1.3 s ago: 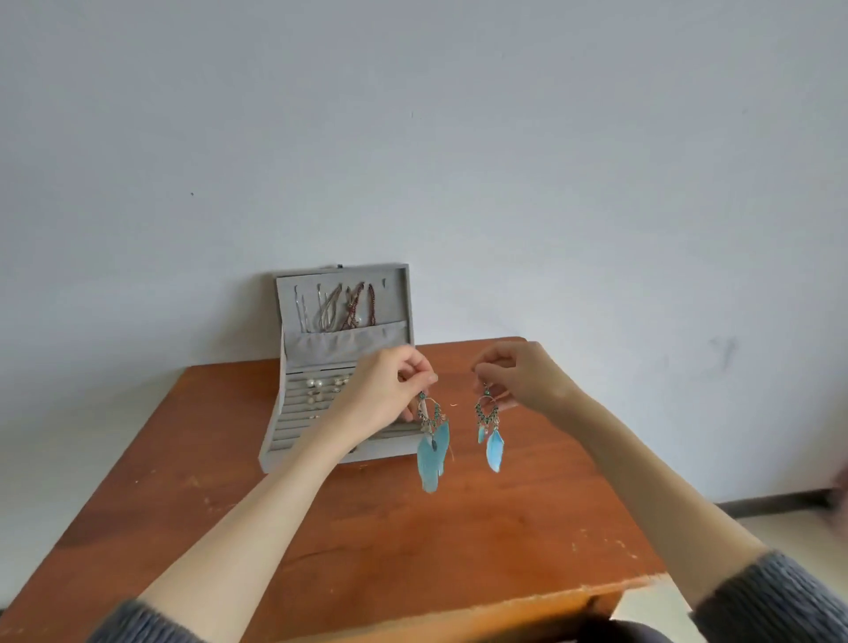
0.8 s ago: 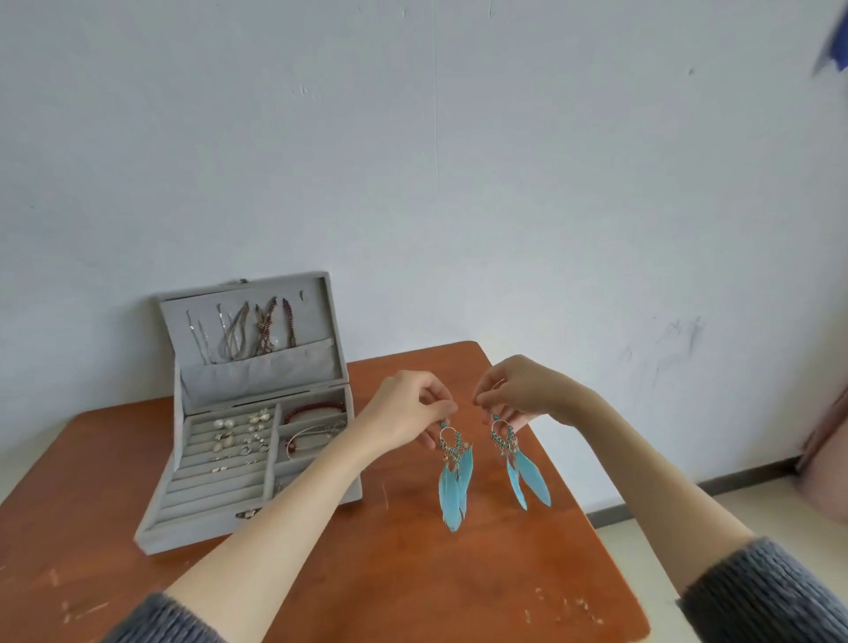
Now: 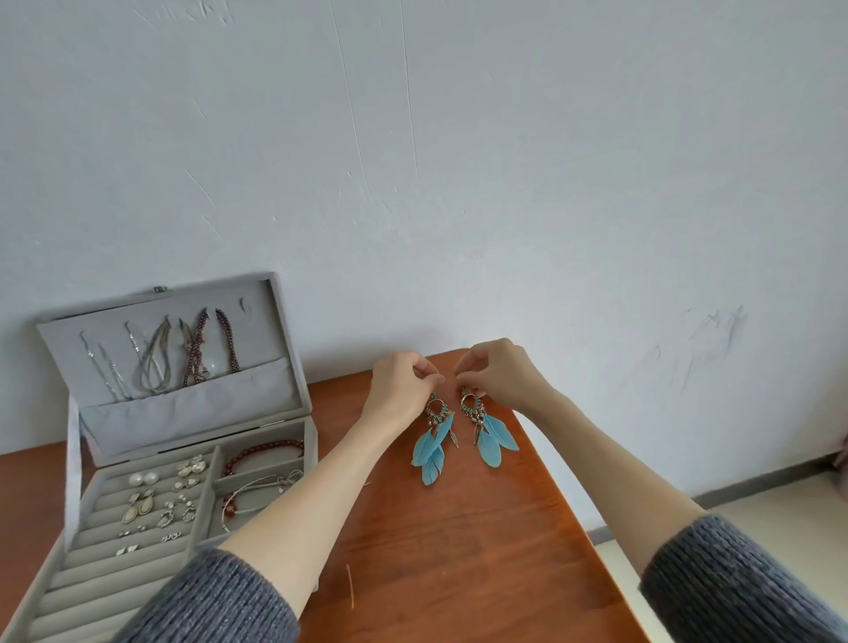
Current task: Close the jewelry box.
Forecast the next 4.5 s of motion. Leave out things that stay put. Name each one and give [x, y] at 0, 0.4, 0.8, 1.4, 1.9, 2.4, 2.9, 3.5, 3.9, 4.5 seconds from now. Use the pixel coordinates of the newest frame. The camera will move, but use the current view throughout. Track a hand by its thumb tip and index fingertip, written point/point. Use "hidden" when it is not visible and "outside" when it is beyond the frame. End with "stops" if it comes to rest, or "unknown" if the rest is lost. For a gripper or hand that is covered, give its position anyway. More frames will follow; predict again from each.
gray jewelry box: [179, 457] [179, 457] [179, 457] [208, 458] [211, 458] [176, 525] [196, 517] [187, 524] [205, 498] [216, 438]
left hand: [442, 372]/[441, 376] [439, 366]/[435, 369] [362, 383]/[363, 371] [90, 341]/[87, 296] [63, 367]/[79, 321] outside/[15, 459] outside/[89, 619] outside [115, 597]/[164, 558] [147, 490]/[198, 447]
right hand: [463, 380]/[456, 379] [461, 369]/[450, 372] [421, 365]/[413, 366] [230, 303]/[234, 269] [221, 308]/[225, 293] [199, 446]/[193, 410] [270, 629]/[230, 610] [260, 641]/[227, 588] [195, 592]/[247, 528] [204, 486]/[241, 426]

